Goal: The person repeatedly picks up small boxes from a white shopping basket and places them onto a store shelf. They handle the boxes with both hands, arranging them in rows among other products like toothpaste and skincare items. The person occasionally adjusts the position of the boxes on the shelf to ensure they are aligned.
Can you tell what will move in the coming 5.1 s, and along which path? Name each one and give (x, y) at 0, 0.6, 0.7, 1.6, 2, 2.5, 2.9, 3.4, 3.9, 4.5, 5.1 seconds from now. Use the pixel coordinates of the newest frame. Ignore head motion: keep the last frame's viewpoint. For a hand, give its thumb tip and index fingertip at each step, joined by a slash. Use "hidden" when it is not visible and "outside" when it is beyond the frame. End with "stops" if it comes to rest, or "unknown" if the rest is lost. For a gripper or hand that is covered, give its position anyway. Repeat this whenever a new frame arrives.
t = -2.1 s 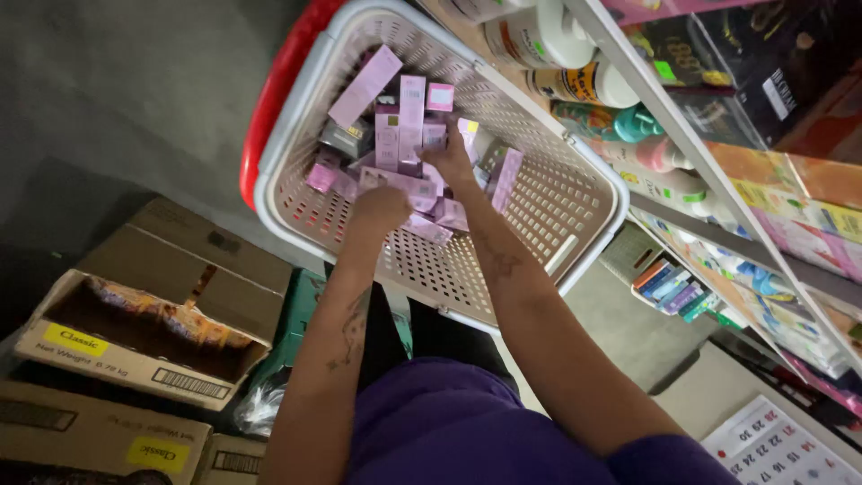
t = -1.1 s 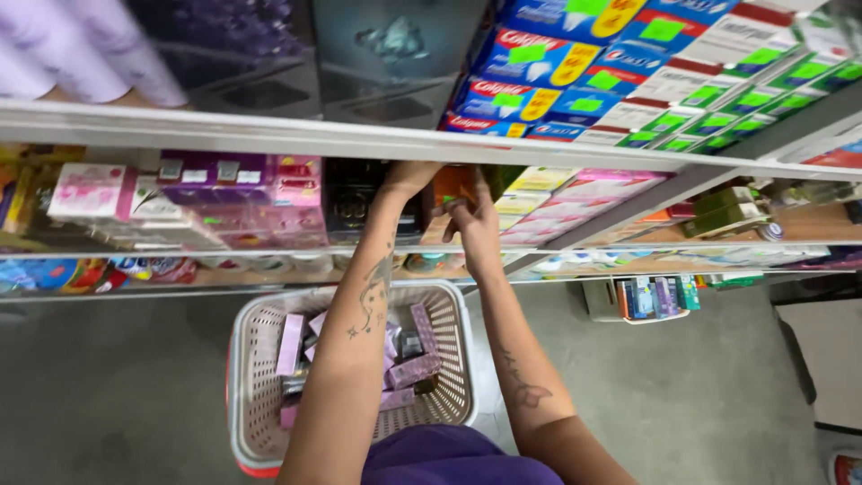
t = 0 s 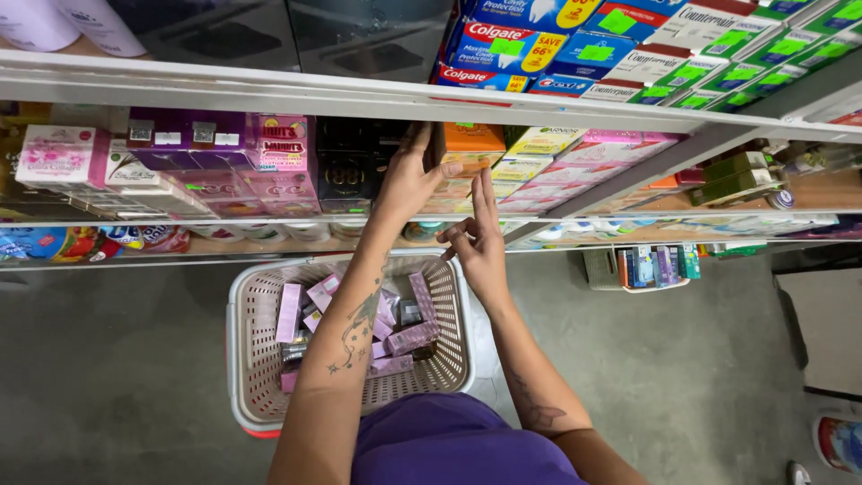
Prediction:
black BB cream box: (295, 352) (295, 352) (295, 352) (295, 352) (295, 352) (295, 352) (293, 331) (303, 281) (393, 238) (399, 227) (397, 178)
left hand: (460, 166)/(427, 111) (431, 185)/(422, 147) (428, 185)/(422, 151) (307, 331)/(301, 323) (304, 356)/(302, 350) (321, 361)/(314, 361) (310, 360)/(307, 348) (265, 304)/(259, 267) (377, 313)/(338, 215) (384, 252)/(379, 211) (339, 197)/(354, 165)
right hand: (455, 234)/(479, 173) (455, 240)/(474, 182) (455, 241)/(473, 182) (398, 319)/(394, 312) (321, 339)/(309, 335) (318, 335)/(314, 318) (308, 343)/(301, 307) (314, 290)/(307, 249) (408, 304)/(439, 235) (419, 270)/(436, 233) (402, 244)/(423, 207)

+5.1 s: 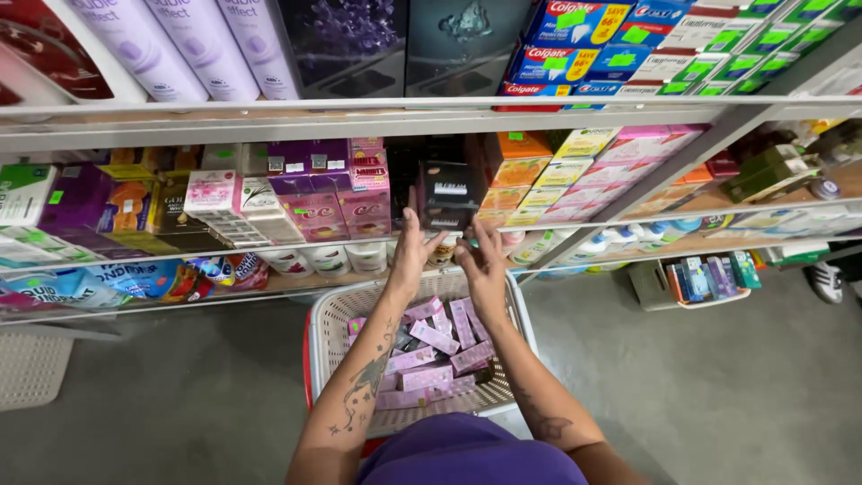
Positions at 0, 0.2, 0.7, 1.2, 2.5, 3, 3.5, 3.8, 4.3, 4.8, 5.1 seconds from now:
black BB cream box: (448, 195) (446, 194) (446, 181) (453, 176) (447, 189) (445, 188) (447, 190) (446, 191) hidden hidden hidden
black BB cream box: (390, 327) (390, 327) (390, 327) (390, 327) (390, 327) (390, 327) (390, 327) (390, 327) (390, 327) (390, 327) (384, 345)
left hand: (405, 212)/(412, 189) (412, 209)/(415, 190) (437, 194)/(426, 190) (446, 144)/(425, 137) (432, 162)/(430, 161) (430, 158)/(427, 160) (431, 160)/(426, 162) (428, 162)/(422, 163) (404, 267)/(403, 262) (412, 374)/(408, 373) (402, 384)/(394, 381)
right hand: (458, 249)/(473, 217) (461, 248)/(472, 212) (455, 250)/(472, 200) (442, 192)/(457, 159) (436, 203)/(446, 178) (436, 202)/(445, 178) (438, 192)/(447, 172) (438, 192)/(445, 174) (441, 263)/(432, 249) (400, 336)/(386, 329) (386, 338)/(362, 324)

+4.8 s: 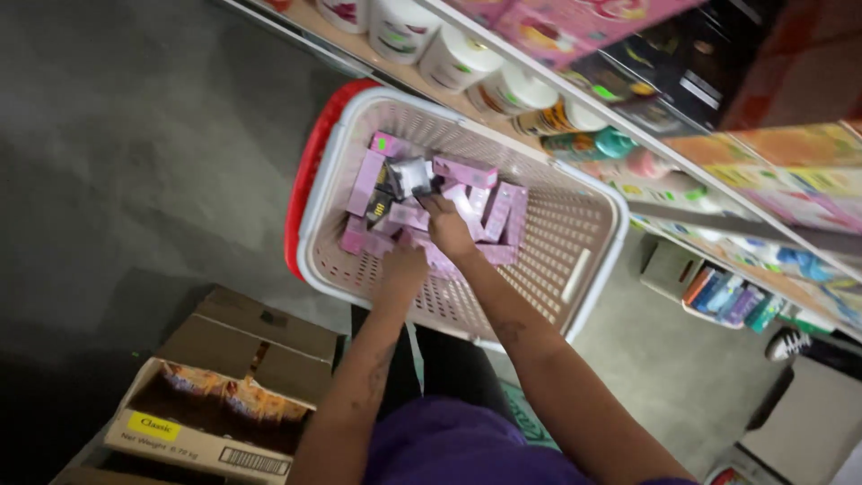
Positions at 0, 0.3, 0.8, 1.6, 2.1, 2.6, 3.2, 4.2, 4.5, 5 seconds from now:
black BB cream box: (411, 176) (394, 200) (469, 241) (744, 227) (763, 204) (731, 180) (782, 117) (751, 97) (731, 110) (759, 117)
left hand: (421, 262)/(416, 256) (408, 275)/(398, 262) (446, 295)/(445, 195) (668, 244)/(653, 181) (692, 244)/(705, 144) (660, 240)/(686, 156) (678, 138)/(714, 75) (718, 33)/(732, 10) (741, 20)/(727, 10) (827, 27)/outside
right hand: (433, 217)/(420, 199) (411, 204)/(392, 173) (504, 212)/(482, 206) (778, 278)/(756, 231) (805, 257)/(745, 222) (722, 236)/(702, 230) (694, 202)/(789, 178) (713, 151)/(768, 119) (715, 142)/(778, 114) (705, 165)/(805, 109)

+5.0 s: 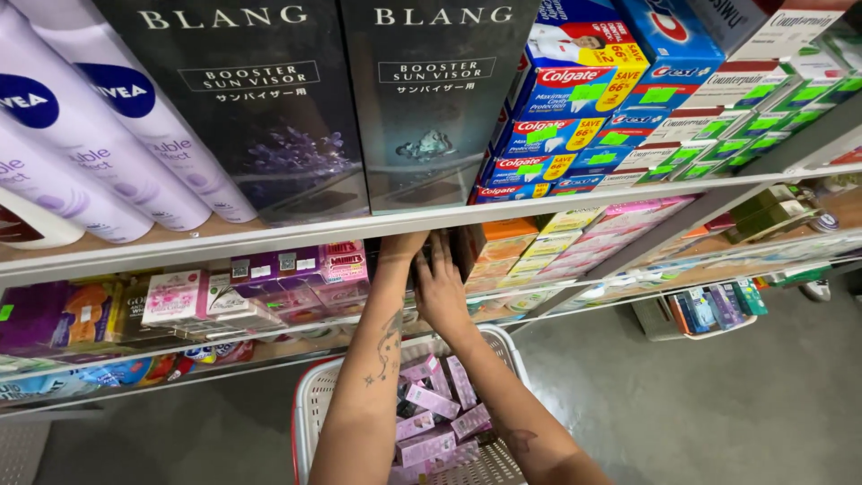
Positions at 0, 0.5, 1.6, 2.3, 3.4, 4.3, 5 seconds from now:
black BB cream box with green sticker: hidden hidden hidden hidden (387, 394) (399, 379) (453, 308)
left hand: (433, 206)/(427, 197) (414, 212)/(415, 213) (406, 247)/(390, 221) (421, 305)/(418, 295) (388, 442)/(386, 438) (364, 413)/(342, 372) (476, 391)/(436, 310)
right hand: (420, 281)/(421, 244) (418, 282)/(429, 242) (439, 311)/(434, 277) (443, 329)/(430, 300) (380, 392)/(374, 380) (401, 375)/(390, 363) (494, 303)/(461, 332)

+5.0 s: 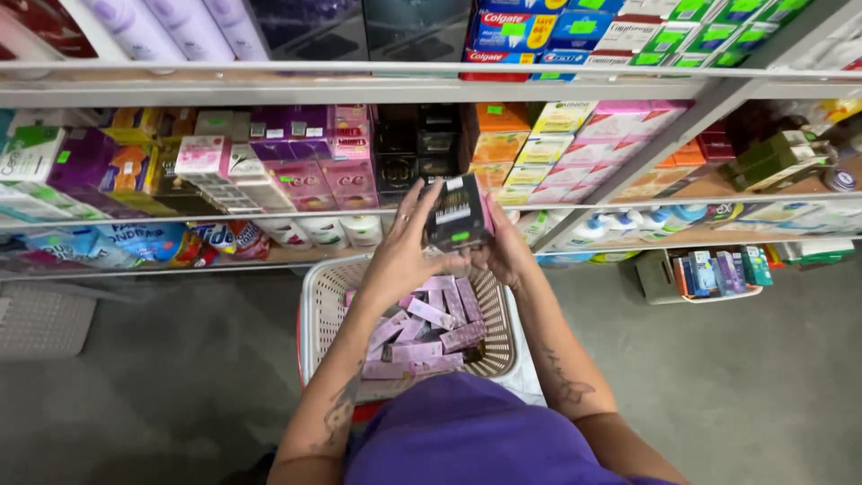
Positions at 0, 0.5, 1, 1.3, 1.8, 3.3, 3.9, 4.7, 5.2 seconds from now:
black BB cream box with green sticker: (457, 214) (450, 210) (435, 223) (442, 195) (438, 182) (439, 168) (416, 192) stops
left hand: (463, 265)/(433, 179) (443, 224)/(408, 175) (437, 256)/(402, 196) (437, 223)/(410, 179) (431, 200)/(410, 162) (429, 201)/(409, 152) (364, 308)/(367, 314) (392, 347)/(388, 345) (386, 337)/(376, 326)
right hand: (494, 195)/(458, 223) (488, 198)/(451, 215) (452, 253)/(458, 227) (455, 223)/(460, 209) (446, 208)/(458, 189) (445, 224)/(452, 188) (443, 316)/(435, 295) (450, 343)/(442, 328) (444, 351)/(443, 351)

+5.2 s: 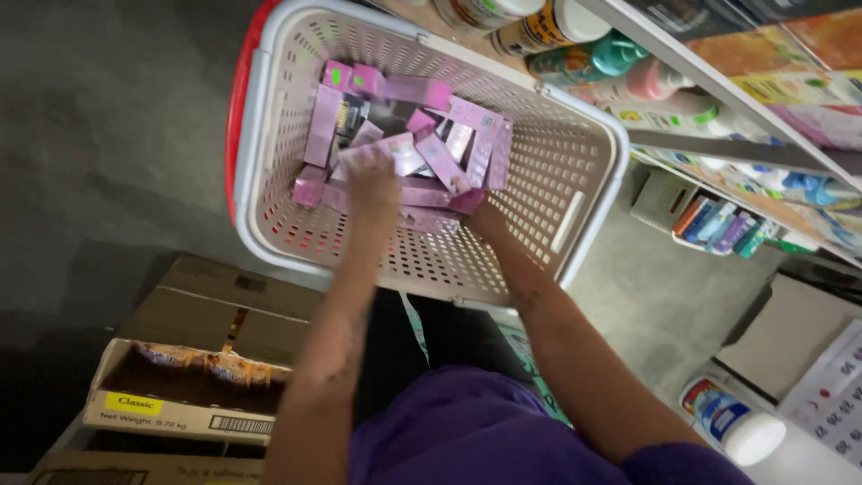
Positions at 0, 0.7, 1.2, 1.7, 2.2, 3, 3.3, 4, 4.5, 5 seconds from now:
black BB cream box: hidden hidden hidden (486, 236) (703, 223) (861, 276) outside outside outside outside
long pink carton: (380, 158) (354, 158) (354, 158) (354, 158) hidden hidden hidden hidden hidden hidden
left hand: (396, 174)/(386, 151) (400, 216)/(400, 209) (403, 222)/(398, 218) (386, 261)/(385, 245) (556, 295)/(565, 138) (763, 152)/(761, 241) (779, 180)/(755, 216) outside outside outside
right hand: (458, 215)/(454, 210) (454, 221)/(445, 200) (436, 215)/(444, 191) (501, 258)/(505, 199) (855, 222)/(725, 205) outside (861, 462)/outside (783, 268)/outside (748, 196)/outside (815, 43)/outside

